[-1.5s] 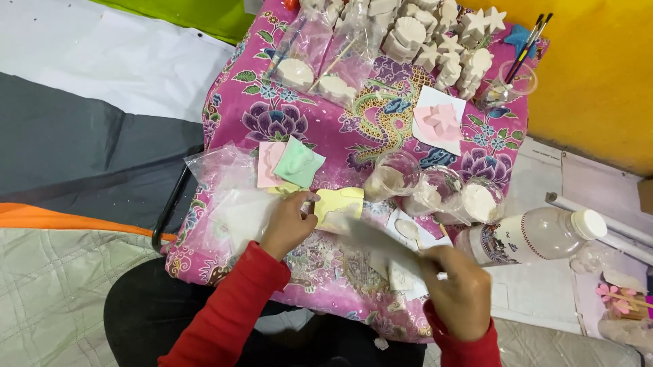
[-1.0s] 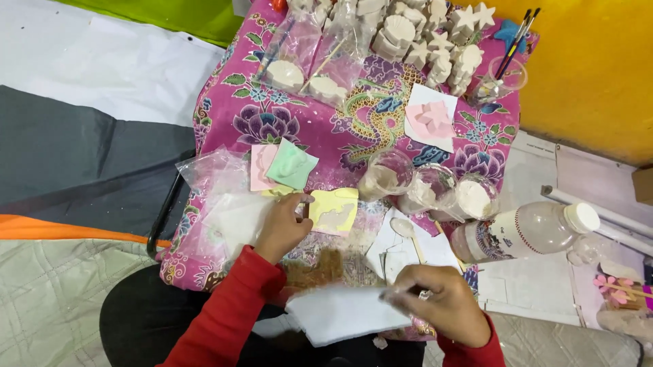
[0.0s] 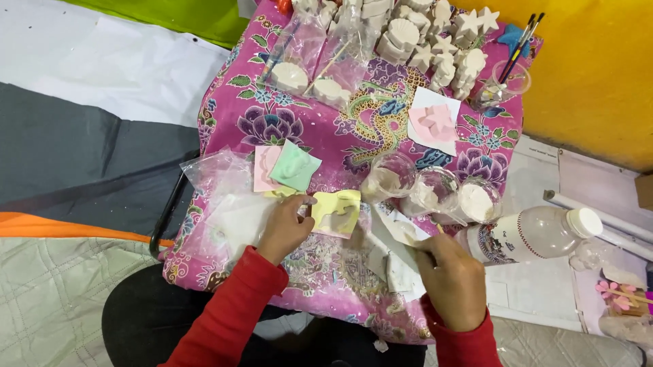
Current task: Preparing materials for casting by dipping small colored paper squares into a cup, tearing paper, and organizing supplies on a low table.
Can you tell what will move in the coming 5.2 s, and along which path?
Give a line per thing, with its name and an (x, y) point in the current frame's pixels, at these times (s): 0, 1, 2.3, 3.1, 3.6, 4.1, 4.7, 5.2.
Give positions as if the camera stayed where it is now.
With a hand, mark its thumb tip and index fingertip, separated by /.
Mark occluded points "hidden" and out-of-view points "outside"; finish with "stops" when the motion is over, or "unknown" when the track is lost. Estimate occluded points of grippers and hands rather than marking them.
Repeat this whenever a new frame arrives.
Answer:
white paper sheet: (398, 230) (340, 341) (342, 278) (331, 306) (381, 241) (357, 262) (355, 261) (350, 271)
right hand: (417, 250)/(422, 249) (388, 318)/(385, 312) (393, 295)/(375, 278) (392, 327)/(362, 298) (403, 277)/(391, 249) (405, 270)/(394, 249) (408, 264)/(403, 254) (386, 286)/(378, 271)

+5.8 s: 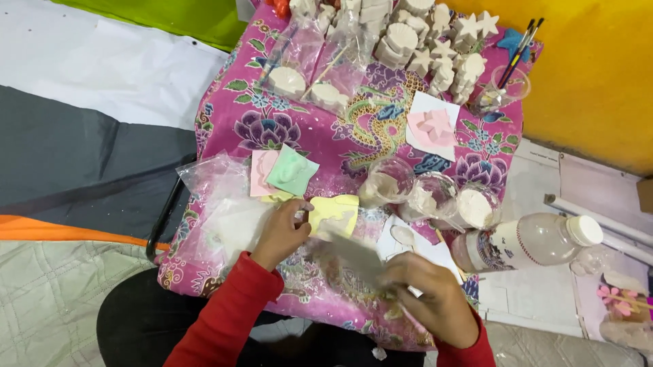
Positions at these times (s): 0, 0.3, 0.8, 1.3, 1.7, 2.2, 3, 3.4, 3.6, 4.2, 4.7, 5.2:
white paper sheet: (357, 260) (352, 262) (381, 227) (328, 308) (370, 243) (330, 312) (360, 260) (324, 326) (382, 257) (384, 241) (381, 263) (379, 270)
right hand: (391, 292)/(381, 283) (399, 285)/(375, 275) (415, 254)/(407, 239) (383, 317)/(359, 295) (415, 272)/(405, 249) (391, 329)/(363, 299) (402, 289)/(375, 268) (394, 340)/(362, 314) (406, 283)/(387, 251) (416, 275)/(408, 242) (417, 284)/(416, 251) (410, 296)/(401, 285)

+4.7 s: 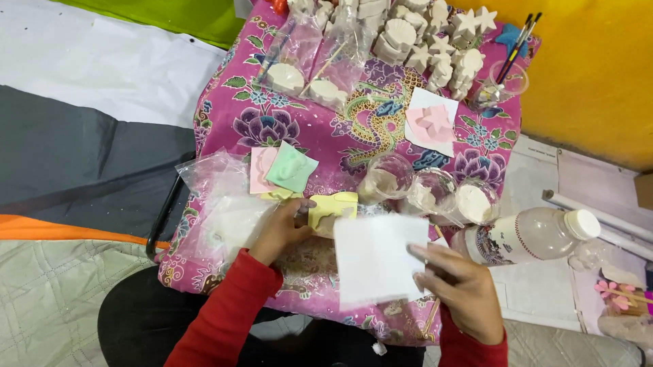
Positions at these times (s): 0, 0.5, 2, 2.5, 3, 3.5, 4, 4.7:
white paper sheet: (381, 259) (379, 266) (361, 291) (365, 285) (360, 292) stops
right hand: (417, 279)/(416, 246) (410, 291)/(401, 280) (409, 302)/(391, 291) (366, 245)/(366, 238) (349, 228)/(357, 226) stops

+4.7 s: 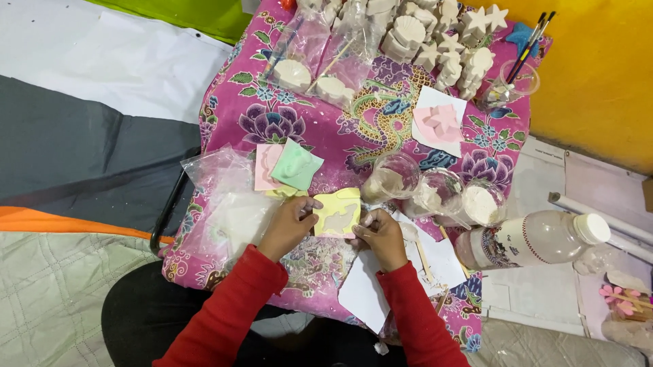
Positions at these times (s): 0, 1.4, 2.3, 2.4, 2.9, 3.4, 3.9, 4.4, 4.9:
white paper sheet: (365, 292) (365, 292) (365, 292) (365, 292) (365, 292) (368, 288) (417, 247) (347, 302) (361, 276)
right hand: (355, 227)/(365, 225) (360, 227)/(368, 219) (359, 229)/(368, 221) (361, 229)/(371, 220) (361, 230)/(369, 222) (380, 273)/(381, 235) (435, 269)/(440, 263) (405, 293)/(393, 274) (391, 302)/(390, 299)

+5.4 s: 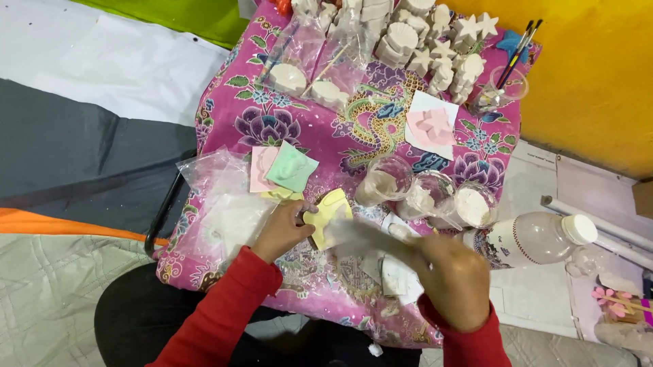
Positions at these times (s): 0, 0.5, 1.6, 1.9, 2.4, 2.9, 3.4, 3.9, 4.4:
white paper sheet: (375, 241) (340, 329) (389, 221) (400, 231) (362, 259) (345, 297) (387, 230) (338, 326) (398, 231)
left hand: (309, 229)/(314, 213) (315, 242)/(316, 211) (311, 237)/(315, 202) (308, 231)/(313, 207) (310, 241)/(313, 207) (310, 240)/(314, 207) (311, 240)/(315, 206) (311, 241)/(314, 207) (306, 233)/(315, 204)
right hand: (407, 248)/(416, 250) (383, 301)/(375, 291) (426, 252)/(421, 233) (419, 251)/(421, 240) (405, 272)/(400, 263) (389, 301)/(383, 294) (416, 249)/(414, 239) (389, 314)/(365, 303) (413, 259)/(404, 236)

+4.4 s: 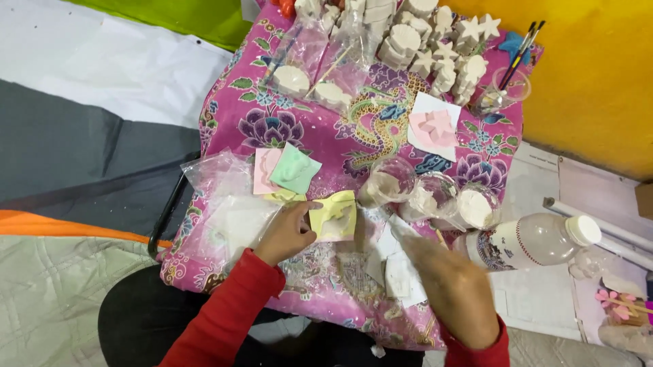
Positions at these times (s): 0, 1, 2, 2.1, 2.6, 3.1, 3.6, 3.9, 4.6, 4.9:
white paper sheet: (401, 234) (354, 286) (378, 230) (384, 267) (372, 273) (394, 234) (374, 260) (388, 236) (375, 270) (387, 285)
right hand: (416, 262)/(408, 239) (411, 279)/(400, 270) (411, 237)/(412, 238) (428, 254)/(430, 249) (419, 265)/(425, 268) (425, 244)/(428, 236) (419, 255)/(420, 255) (416, 249)/(415, 244) (423, 261)/(424, 259) (433, 273)/(441, 271)

